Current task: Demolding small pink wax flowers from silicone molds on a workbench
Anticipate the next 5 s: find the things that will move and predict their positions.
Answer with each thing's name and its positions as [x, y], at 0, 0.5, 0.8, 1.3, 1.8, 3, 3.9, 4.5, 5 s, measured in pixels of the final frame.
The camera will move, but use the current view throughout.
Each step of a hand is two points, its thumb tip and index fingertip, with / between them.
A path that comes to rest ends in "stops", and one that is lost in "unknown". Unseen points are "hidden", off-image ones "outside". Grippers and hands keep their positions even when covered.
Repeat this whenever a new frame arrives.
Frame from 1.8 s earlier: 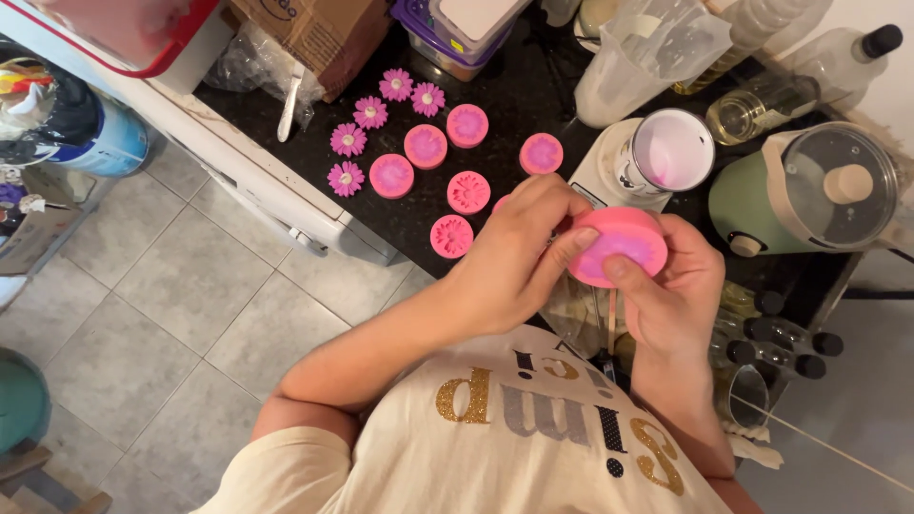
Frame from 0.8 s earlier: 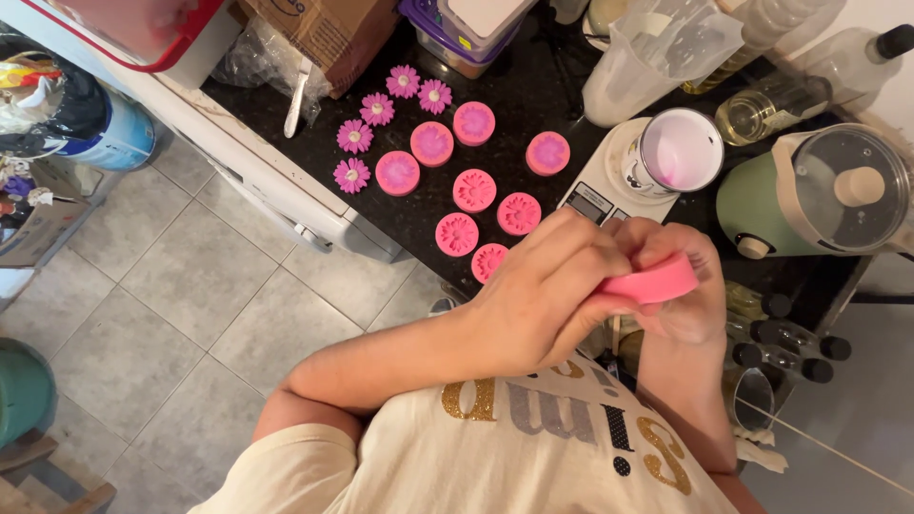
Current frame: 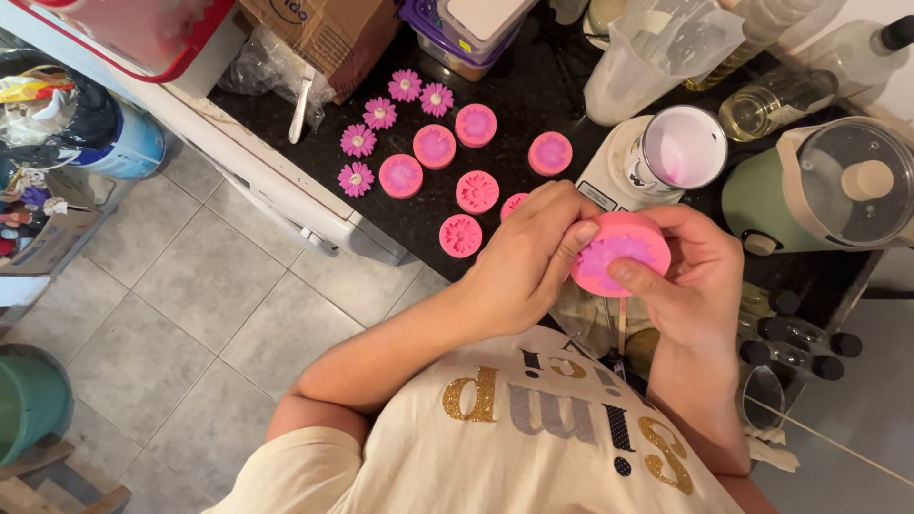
pink silicone flower mold: [621, 253] [635, 220] [630, 232] [641, 201] [623, 223] [635, 206] [636, 213] [633, 202] [634, 188]
pink-purple wax flower: [621, 258] [638, 227] [628, 239] [646, 206] [625, 225] [636, 210] [633, 218] [636, 206] [630, 195]
left hand: [593, 222]/[602, 230] [609, 216]/[602, 203] [590, 203]/[601, 217] [605, 208]/[608, 206] [584, 190]/[598, 210] [580, 191]/[611, 202] [585, 174]/[610, 191] [615, 184]/[618, 164] [590, 171]/[602, 170]
right hand: [602, 271]/[630, 225] [598, 229]/[623, 209] [599, 253]/[634, 207] [620, 209]/[639, 187] [595, 243]/[631, 196] [626, 217]/[634, 196] [617, 231]/[635, 191] [612, 212]/[631, 192] [643, 192]/[643, 165]

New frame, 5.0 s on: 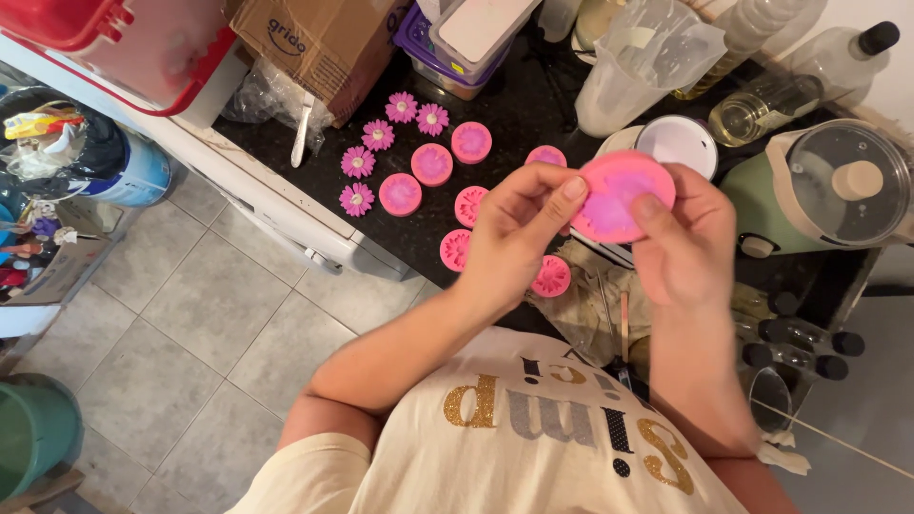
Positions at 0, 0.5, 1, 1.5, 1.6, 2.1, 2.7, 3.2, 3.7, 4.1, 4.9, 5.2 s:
pink silicone flower mold: [623, 197] [623, 209] [623, 202] [623, 218] [625, 223] [615, 200] [624, 213] [620, 234] [614, 211] [619, 198] [623, 211] [621, 202]
pink-purple wax flower: [618, 204] [621, 216] [623, 209] [620, 225] [622, 228] [614, 208] [621, 220] [625, 241] [614, 217] [617, 204] [628, 214] [619, 209]
left hand: [578, 183]/[590, 181] [580, 188]/[600, 192] [584, 198]/[594, 185] [582, 187]/[594, 207] [580, 186]/[600, 209] [592, 180]/[601, 177] [589, 202]/[600, 189] [585, 192]/[581, 225] [597, 183]/[603, 190] [578, 178]/[590, 184] [591, 186]/[603, 190] [597, 191]/[594, 171]
right hand: [632, 201]/[631, 175] [614, 230]/[623, 202] [621, 223]/[633, 184] [636, 232]/[649, 184] [643, 234]/[643, 188] [614, 220]/[629, 179] [631, 222]/[629, 185] [638, 246]/[627, 200] [602, 235]/[624, 186] [621, 210]/[625, 171] [641, 220]/[618, 190] [615, 221]/[624, 191]

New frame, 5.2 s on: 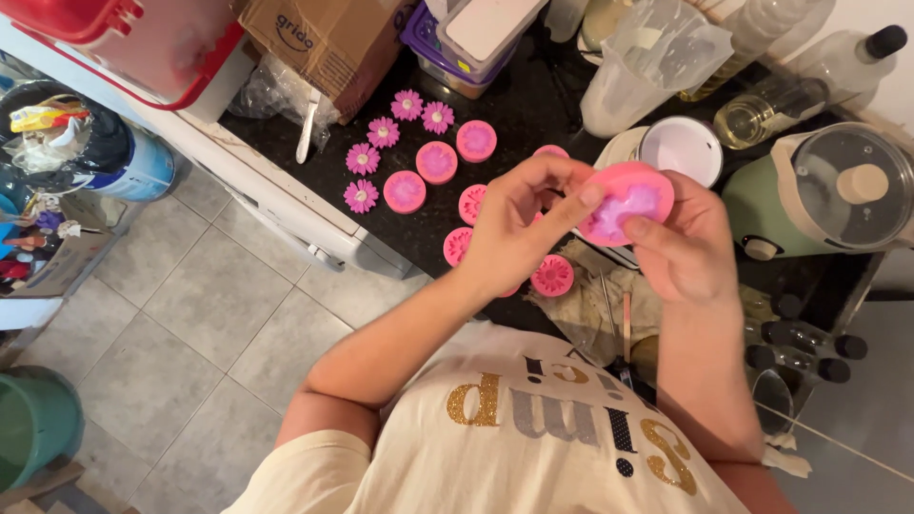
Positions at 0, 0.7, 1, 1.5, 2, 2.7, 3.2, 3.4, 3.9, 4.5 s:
pink silicone flower mold: [626, 204] [624, 200] [621, 226] [620, 183] [609, 233] [585, 199] [585, 194] [582, 197] [572, 195] [499, 214]
pink-purple wax flower: [624, 211] [627, 206] [619, 233] [627, 185] [612, 249] [585, 205] [595, 202] [591, 204] [606, 197] [631, 190]
left hand: [603, 193]/[599, 173] [596, 195]/[597, 184] [613, 198]/[620, 198] [587, 178]/[593, 168] [591, 180]/[618, 204] [581, 171]/[586, 180] [574, 182]/[580, 181] [572, 183]/[581, 187] [560, 174]/[570, 180] [475, 202]/[482, 212]
right hand: [620, 223]/[629, 193] [616, 219]/[624, 186] [613, 256]/[621, 224] [626, 204]/[617, 172] [614, 273]/[617, 233] [616, 181]/[635, 154] [557, 218]/[616, 165] [561, 227]/[616, 173] [579, 219]/[622, 167] [676, 186]/[621, 155]

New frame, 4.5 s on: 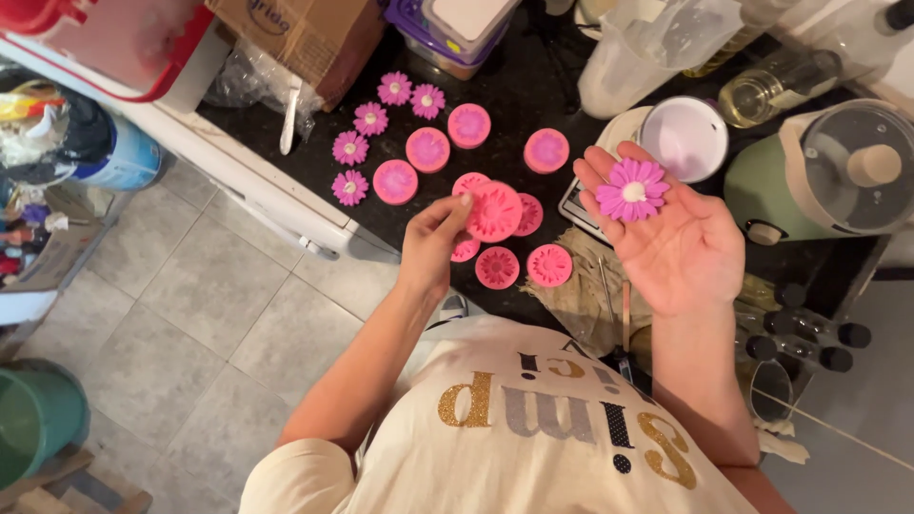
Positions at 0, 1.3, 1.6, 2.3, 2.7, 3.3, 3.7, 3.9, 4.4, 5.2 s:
pink silicone flower mold: [493, 211] [396, 278] [397, 270] [406, 264] [533, 199] [519, 103] stops
pink-purple wax flower: [633, 190] [391, 144] stops
pink silicone flower mold: [546, 150] [546, 150] [546, 150] [546, 150] [546, 150] [546, 150] [545, 147] [547, 141] [588, 199] [687, 311]
left hand: [468, 198]/[476, 208] [378, 275]/[388, 277] [379, 269]/[389, 270] [386, 260]/[394, 260] [463, 209]/[458, 197] [459, 235]/[451, 237] [423, 248]/[437, 217] [454, 239]/[474, 209] [556, 213]/[560, 204] [672, 344]/[661, 311]
right hand: [681, 186]/[622, 150] [389, 136]/[384, 123] [385, 134]/[386, 126] [423, 108]/[417, 97] [552, 194]/[554, 168] [529, 89]/[528, 81] [528, 169]/[552, 110] [531, 162]/[545, 107] [596, 205]/[595, 192] [660, 329]/[688, 290]

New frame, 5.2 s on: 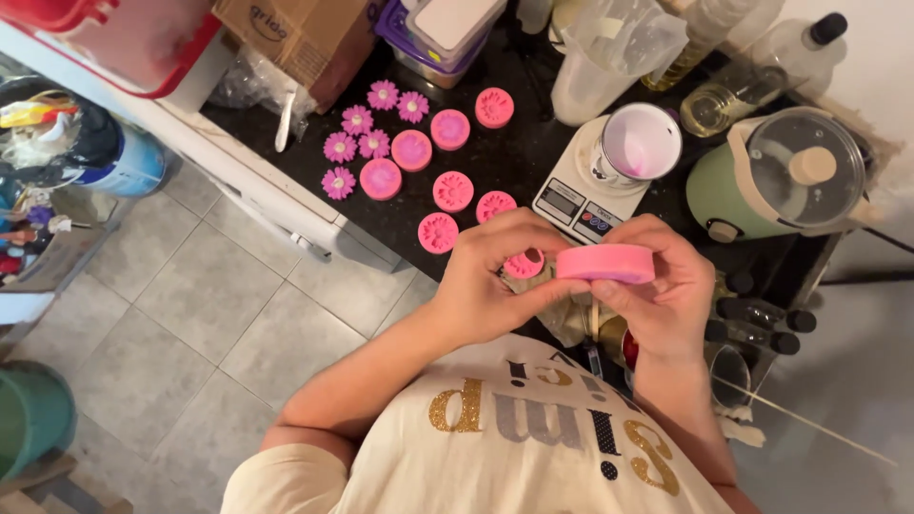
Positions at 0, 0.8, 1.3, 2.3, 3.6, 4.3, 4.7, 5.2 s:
pink silicone flower mold: [606, 264] [546, 276] [531, 285] stops
metal probe thermometer with black handle: [582, 302] [582, 302] [582, 302] [587, 301] [582, 342] [580, 343] stops
left hand: [584, 283]/[574, 254] [535, 286]/[533, 271] [523, 296]/[521, 282] [529, 291]/[545, 275] [544, 294]/[547, 277] [544, 293]/[541, 280] stops
right hand: [589, 286]/[614, 253] [591, 299]/[591, 294] [606, 323]/[611, 318] [586, 304]/[587, 289] [584, 342]/[569, 320] [578, 340]/[565, 314] stops

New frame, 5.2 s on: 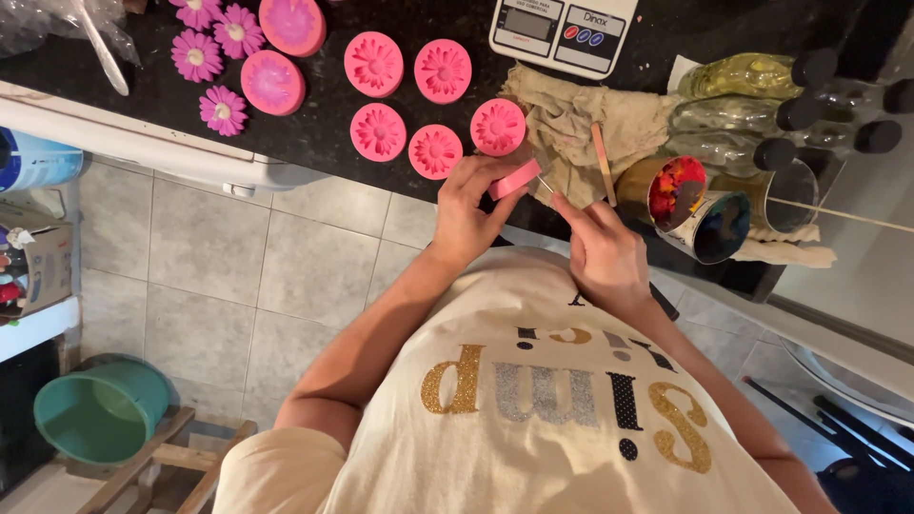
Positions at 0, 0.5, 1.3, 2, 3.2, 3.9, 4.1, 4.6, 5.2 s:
pink silicone flower mold: [516, 180] [512, 179] [512, 178] [512, 175] [485, 136] [484, 139] [487, 125] [461, 180] [478, 107]
metal probe thermometer with black handle: [583, 223] [582, 223] [580, 218] [597, 215] [486, 297] stops
left hand: [525, 184]/[516, 168] [525, 184]/[514, 168] [526, 183]/[517, 166] [522, 179]/[510, 163] [470, 184]/[448, 134] [390, 231]/[404, 208] [387, 214]/[399, 168] [286, 253]/[345, 213] [352, 195]/[358, 166]
right hand: [583, 224]/[557, 199] [581, 223]/[555, 197] [581, 217]/[554, 191] [603, 222]/[583, 179] [469, 164]/[486, 104] [513, 145]/[506, 56] [509, 128]/[501, 50] [494, 171]/[498, 113] [472, 116]/[494, 58]

